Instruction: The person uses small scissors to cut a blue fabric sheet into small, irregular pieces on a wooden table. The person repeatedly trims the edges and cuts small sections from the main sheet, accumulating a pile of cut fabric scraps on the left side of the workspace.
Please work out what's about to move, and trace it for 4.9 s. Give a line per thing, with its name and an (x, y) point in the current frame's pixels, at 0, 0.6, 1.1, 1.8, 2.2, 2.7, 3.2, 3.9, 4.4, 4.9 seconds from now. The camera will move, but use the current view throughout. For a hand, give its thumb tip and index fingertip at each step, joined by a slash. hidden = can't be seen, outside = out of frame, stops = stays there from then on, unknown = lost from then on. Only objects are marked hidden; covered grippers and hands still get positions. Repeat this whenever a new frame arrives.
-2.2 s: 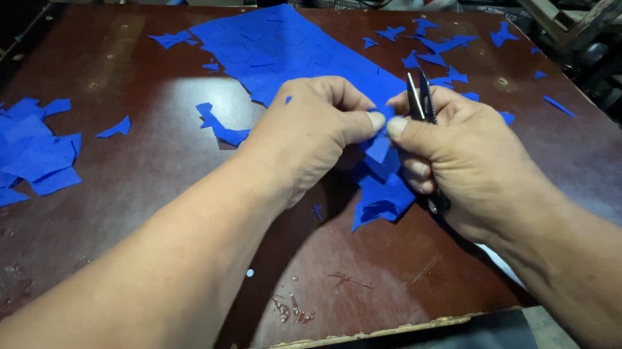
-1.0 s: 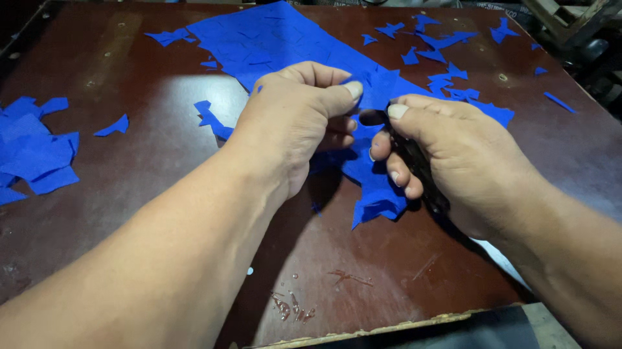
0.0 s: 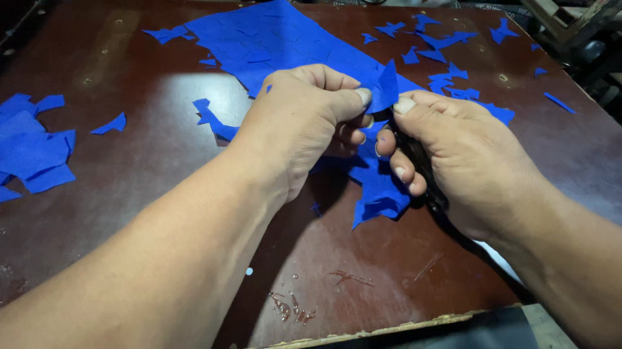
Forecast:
black thread snips: (413, 155) (415, 157) (434, 136) (404, 147) (404, 148) (409, 150) (424, 141) (431, 134) (417, 98) (433, 155)
small blue fabric piece: (381, 91) (382, 97) (377, 106) (363, 97) (362, 98) (363, 99) (364, 98) (380, 115) (373, 117) (359, 107)
left hand: (368, 95)/(360, 95) (379, 95)/(367, 104) (366, 95)/(356, 100) (358, 82)/(357, 89) (355, 85)/(354, 89) (360, 87)/(357, 92) (350, 89)/(355, 93) (367, 105)/(370, 107) (372, 112)/(372, 108) (351, 94)/(345, 84)
right hand: (398, 105)/(391, 139) (390, 108)/(375, 136) (433, 85)/(409, 92) (386, 104)/(371, 124) (387, 103)/(368, 131) (392, 105)/(372, 128) (415, 99)/(381, 106) (393, 110)/(401, 94) (378, 97)/(375, 84) (418, 101)/(385, 118)

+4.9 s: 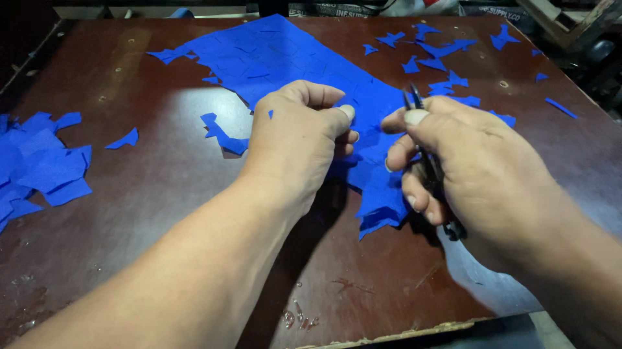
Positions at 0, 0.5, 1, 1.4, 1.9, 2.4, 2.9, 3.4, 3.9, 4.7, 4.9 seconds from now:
black thread snips: (431, 165) (406, 164) (401, 157) (390, 161) (392, 158) (419, 148) (406, 154) (401, 158) (395, 159) (402, 155) (405, 153)
small blue fabric piece: (360, 118) (358, 116) (357, 113) (358, 114) (364, 119) (338, 104) (340, 95) (354, 118) (357, 119) (256, 95) (132, 124)
left hand: (351, 107)/(345, 97) (353, 103)/(350, 104) (352, 107)/(354, 105) (357, 98)/(349, 111) (365, 108)/(359, 114) (334, 105)/(322, 85) (335, 97)/(325, 77) (345, 113)/(340, 78) (345, 117)/(341, 79) (234, 80)/(230, 70) (108, 119)/(105, 91)
right hand: (415, 113)/(384, 130) (387, 120)/(372, 157) (385, 111)/(361, 135) (373, 121)/(364, 136) (373, 117)/(372, 140) (416, 100)/(388, 118) (398, 108)/(376, 122) (386, 121)/(384, 149) (379, 120)/(380, 144) (392, 111)/(369, 127) (393, 111)/(373, 125)

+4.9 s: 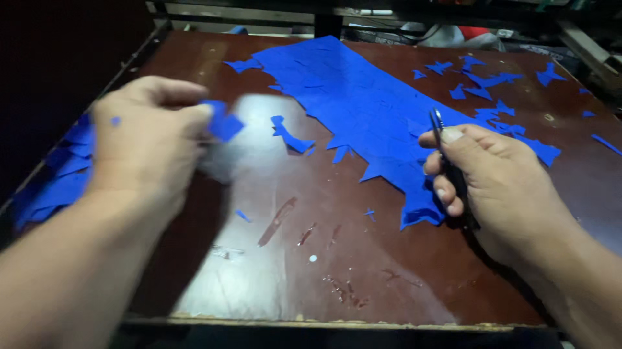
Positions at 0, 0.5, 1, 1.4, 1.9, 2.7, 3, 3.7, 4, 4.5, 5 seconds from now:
black thread snips: (452, 170) (452, 171) (545, 140) (542, 142) (537, 147) (506, 121) (515, 123) (556, 147) (567, 132) (567, 145) (596, 150)
large blue fabric sheet: (369, 109) (369, 109) (378, 111) (364, 109) (356, 107) (366, 107) (374, 114) (379, 119) (396, 115) (386, 109) (391, 110)
left hand: (207, 114)/(207, 92) (256, 161)/(252, 128) (401, 188)/(372, 163) (387, 174)/(354, 170) (385, 181)/(362, 174) (392, 183)/(368, 170) (390, 181)/(362, 171) (392, 186)/(364, 134) (532, 170)/(512, 218) (468, 128)/(478, 145) (562, 136)/(503, 107)
right hand: (445, 131)/(424, 142) (448, 133)/(428, 137) (510, 143)/(505, 126) (505, 141)/(502, 132) (497, 147)/(497, 136) (471, 103)/(478, 108) (489, 99)/(489, 101) (511, 126)/(517, 125) (522, 103)/(535, 107) (542, 86)/(545, 117) (526, 130)/(545, 129)

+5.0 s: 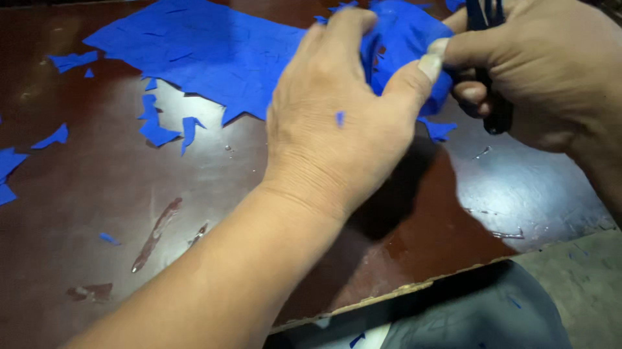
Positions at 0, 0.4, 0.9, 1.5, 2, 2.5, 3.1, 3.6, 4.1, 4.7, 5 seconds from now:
black thread snips: (491, 66) (480, 72) (425, 73) (487, 65) (483, 74) (468, 92) (439, 127) (456, 108) (456, 121) (447, 126) (446, 128)
large blue fabric sheet: (255, 60) (267, 53) (237, 48) (267, 60) (270, 62) (260, 75) (264, 73) (265, 80) (261, 89) (267, 78) (273, 81)
left hand: (435, 53)/(379, 31) (395, 61)/(381, 101) (328, 25)/(357, 41) (373, 69)/(388, 91) (394, 43)/(404, 55) (381, 30)/(385, 56) (395, 45)/(383, 58) (417, 69)/(378, 76) (394, 61)/(394, 94) (409, 64)/(406, 92) (412, 64)/(420, 92)
right hand: (422, 57)/(438, 51) (415, 67)/(428, 56) (372, 61)/(388, 54) (442, 42)/(463, 35) (438, 70)/(443, 70) (423, 65)/(446, 56) (429, 80)/(404, 97) (418, 74)/(433, 65) (462, 69)/(437, 93) (448, 75)/(425, 90) (448, 76)/(423, 91)

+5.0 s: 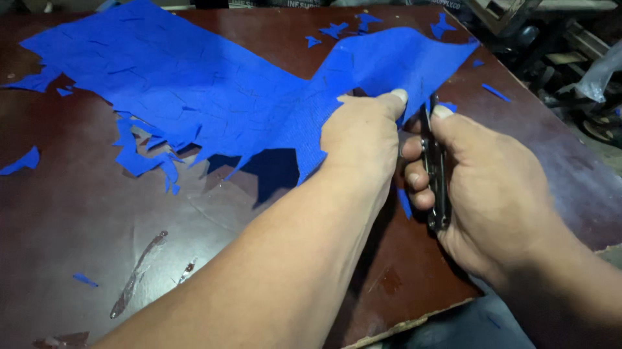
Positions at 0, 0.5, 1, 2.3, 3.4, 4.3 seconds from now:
black thread snips: (434, 163) (443, 171) stops
left hand: (401, 97)/(409, 124) (413, 90)/(393, 107) (410, 89)/(393, 111) (419, 96)/(402, 120) (389, 86)/(397, 117) (374, 70)/(376, 100)
right hand: (436, 113)/(412, 126) (444, 122)/(419, 134) (439, 123)/(416, 137) (437, 114)/(431, 141) (440, 116)/(438, 144) (441, 117)/(436, 144)

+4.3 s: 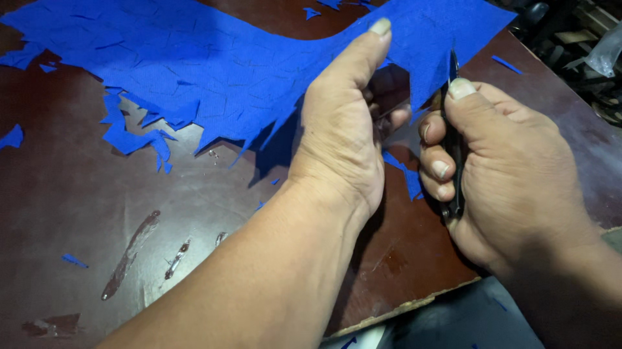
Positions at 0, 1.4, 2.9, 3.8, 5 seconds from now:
black thread snips: (453, 138) (455, 138) (457, 139) (459, 138) (491, 126)
left hand: (378, 29)/(381, 65) (407, 66)/(378, 87) (414, 69)/(390, 91) (418, 74)/(403, 94) (411, 81)/(396, 65)
right hand: (452, 83)/(446, 112) (456, 83)/(449, 114) (457, 86)/(452, 113) (459, 86)/(456, 113) (537, 35)/(478, 84)

